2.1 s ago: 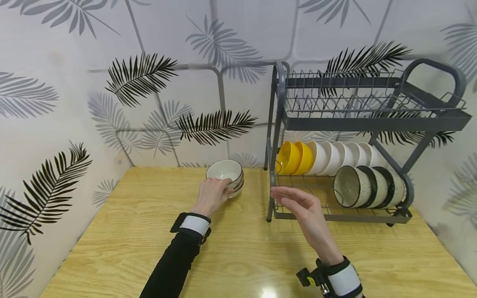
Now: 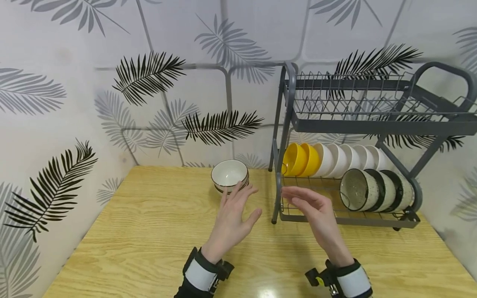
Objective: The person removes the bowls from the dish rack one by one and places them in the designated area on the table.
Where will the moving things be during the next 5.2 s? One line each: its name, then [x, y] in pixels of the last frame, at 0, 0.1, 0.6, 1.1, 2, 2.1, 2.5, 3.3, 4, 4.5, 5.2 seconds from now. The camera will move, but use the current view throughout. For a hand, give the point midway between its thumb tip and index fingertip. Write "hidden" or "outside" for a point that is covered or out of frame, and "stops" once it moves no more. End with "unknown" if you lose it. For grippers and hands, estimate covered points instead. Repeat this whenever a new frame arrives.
right hand: [287, 190] [288, 188] [293, 186] [301, 183] [306, 174] [306, 174] [307, 170] [310, 167] [316, 164] [310, 162] [330, 165]

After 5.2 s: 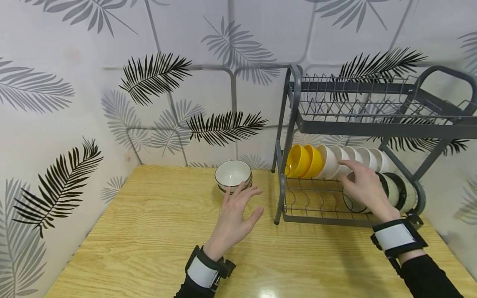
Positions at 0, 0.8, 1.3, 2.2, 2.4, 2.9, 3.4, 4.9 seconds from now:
gray-green ceramic bowl with blue rim: [361, 194] [359, 191] [356, 190] [335, 194] [321, 203] [306, 211] [291, 218] [286, 216]
right hand: [333, 166] [348, 175] [347, 173] [347, 176] [328, 182] unknown

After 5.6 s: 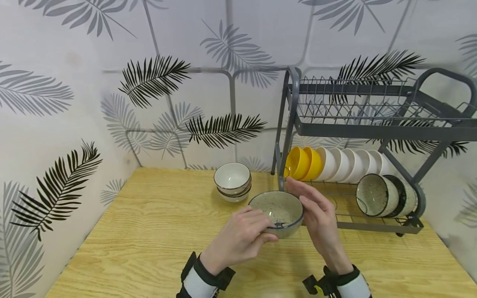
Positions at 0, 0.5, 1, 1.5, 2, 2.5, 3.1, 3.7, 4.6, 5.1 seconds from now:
gray-green ceramic bowl with blue rim: [276, 214] [270, 207] [264, 204] [258, 199] [254, 197] [251, 196] [247, 194] [247, 195] [245, 194] [240, 191]
left hand: [275, 229] [271, 222] [268, 217] [263, 213] [261, 209] [259, 207] [255, 206] [256, 206] [254, 206] [249, 204]
right hand: [293, 185] [293, 187] [293, 187] [290, 188] [288, 192] [286, 193] [286, 194] [283, 197] stops

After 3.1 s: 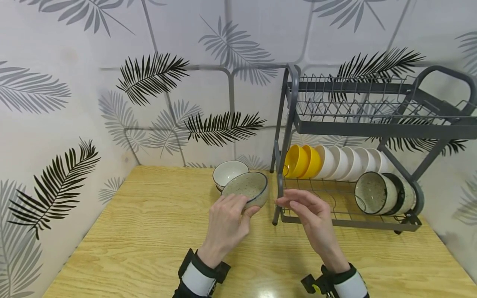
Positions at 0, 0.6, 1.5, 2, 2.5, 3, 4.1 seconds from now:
gray-green ceramic bowl with blue rim: [246, 193] [246, 194] [244, 192] [239, 189] [231, 186] [222, 184] [191, 189]
left hand: [254, 205] [254, 205] [253, 204] [247, 202] [241, 198] [234, 193] [207, 189]

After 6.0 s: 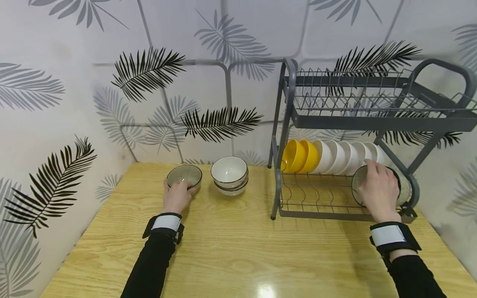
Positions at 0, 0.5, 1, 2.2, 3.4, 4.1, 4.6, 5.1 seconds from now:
gray-green ceramic bowl with blue rim: [373, 186] [371, 186] [367, 186] [349, 184] [281, 217] [275, 224] [272, 226] [271, 226]
left hand: [200, 185] [206, 182] [223, 182] [232, 183] [261, 215] [267, 234] [266, 238] [267, 242]
right hand: [358, 169] [360, 171] [358, 168] [360, 169] [284, 191] [276, 195] [272, 197] [271, 196]

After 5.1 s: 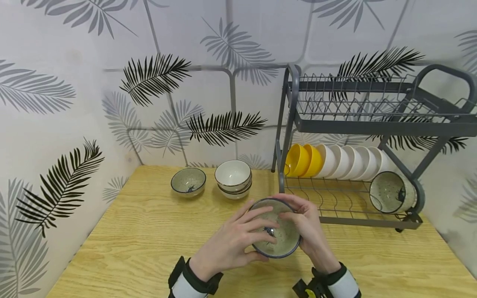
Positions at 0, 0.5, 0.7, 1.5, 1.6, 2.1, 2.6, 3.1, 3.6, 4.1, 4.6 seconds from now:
gray-green ceramic bowl with blue rim: [274, 228] [274, 224] [272, 224] [271, 222] [271, 221] [259, 209] [233, 192] [213, 180] [195, 173] [188, 173] [188, 177]
left hand: [270, 244] [270, 247] [270, 247] [268, 243] [268, 243] [259, 229] [241, 208] [225, 195] [212, 183] [206, 181] [205, 184]
right hand: [275, 200] [275, 198] [275, 199] [274, 196] [274, 194] [285, 186] stops

